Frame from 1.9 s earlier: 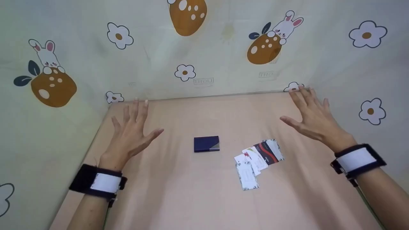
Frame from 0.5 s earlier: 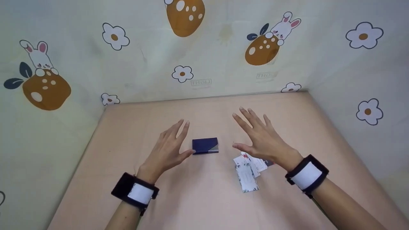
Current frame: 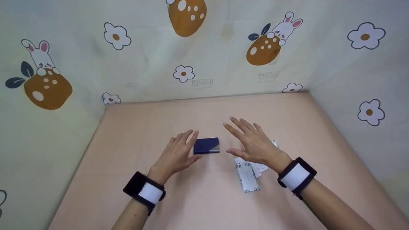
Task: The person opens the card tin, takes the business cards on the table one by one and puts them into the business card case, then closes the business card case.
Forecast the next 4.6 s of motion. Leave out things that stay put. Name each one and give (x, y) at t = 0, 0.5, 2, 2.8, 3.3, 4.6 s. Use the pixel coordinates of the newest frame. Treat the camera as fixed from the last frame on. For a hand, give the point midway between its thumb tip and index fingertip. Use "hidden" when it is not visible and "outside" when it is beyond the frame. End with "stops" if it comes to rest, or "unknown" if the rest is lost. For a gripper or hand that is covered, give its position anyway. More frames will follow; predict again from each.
right hand: (223, 139) (214, 144) (202, 149) stops

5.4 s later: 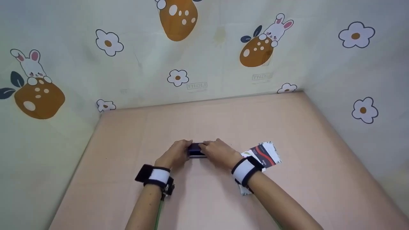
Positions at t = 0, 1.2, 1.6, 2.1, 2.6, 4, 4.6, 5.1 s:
navy blue business card case: (196, 150) (200, 147) (200, 147) (202, 144) stops
left hand: (188, 149) (191, 145) (192, 143) (193, 141) (194, 139) (193, 143) stops
right hand: (200, 151) (200, 140) (202, 137) (209, 136) (210, 141) (219, 147) (234, 152) (241, 166)

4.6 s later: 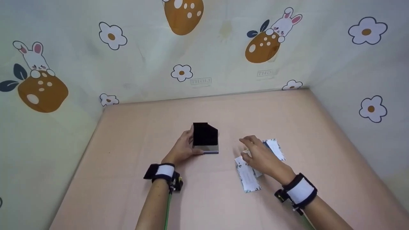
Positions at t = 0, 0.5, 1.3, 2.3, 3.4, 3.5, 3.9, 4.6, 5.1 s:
white business card with green leaf border: (248, 178) (248, 178) (246, 178) (246, 177) (239, 156) (237, 152) (225, 139) (212, 133) (208, 134)
right hand: (238, 149) (244, 163) (249, 178) (251, 186) (244, 161) (243, 157) (230, 143) (218, 135) (213, 136)

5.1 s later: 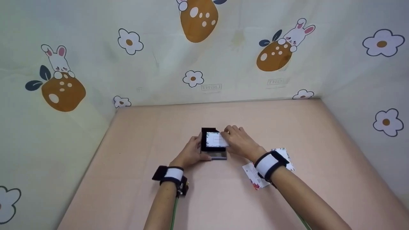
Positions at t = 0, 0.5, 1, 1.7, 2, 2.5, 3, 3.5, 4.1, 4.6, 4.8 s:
white business card with green leaf border: (217, 140) (213, 141) (212, 142) (211, 145) (211, 148) stops
right hand: (221, 142) (219, 144) (218, 145) (217, 148) (217, 152) (217, 156) (216, 159) (223, 166) (252, 174) (256, 179) (257, 180)

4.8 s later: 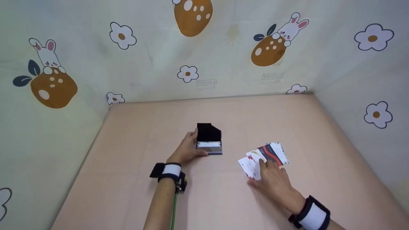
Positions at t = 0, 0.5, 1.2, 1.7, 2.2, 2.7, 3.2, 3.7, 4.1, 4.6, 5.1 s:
white business card with red flowers: (250, 167) (251, 167) (251, 167) (249, 166) (246, 161) (247, 165) (247, 165) (247, 163) (248, 162) (245, 154) (234, 141)
right hand: (252, 174) (253, 175) (253, 176) (247, 182) (238, 181) (246, 160) (245, 164) (248, 165) (249, 164) (245, 158) (234, 145)

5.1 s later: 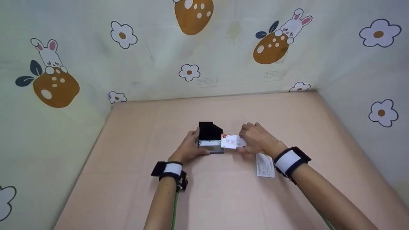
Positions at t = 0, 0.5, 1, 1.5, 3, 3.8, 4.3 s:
white business card with red flowers: (233, 142) (226, 136) (218, 133) (212, 135) (208, 138) (207, 142) (207, 143)
right hand: (236, 144) (230, 139) (222, 136) (217, 137) (211, 142) (212, 150) (212, 153)

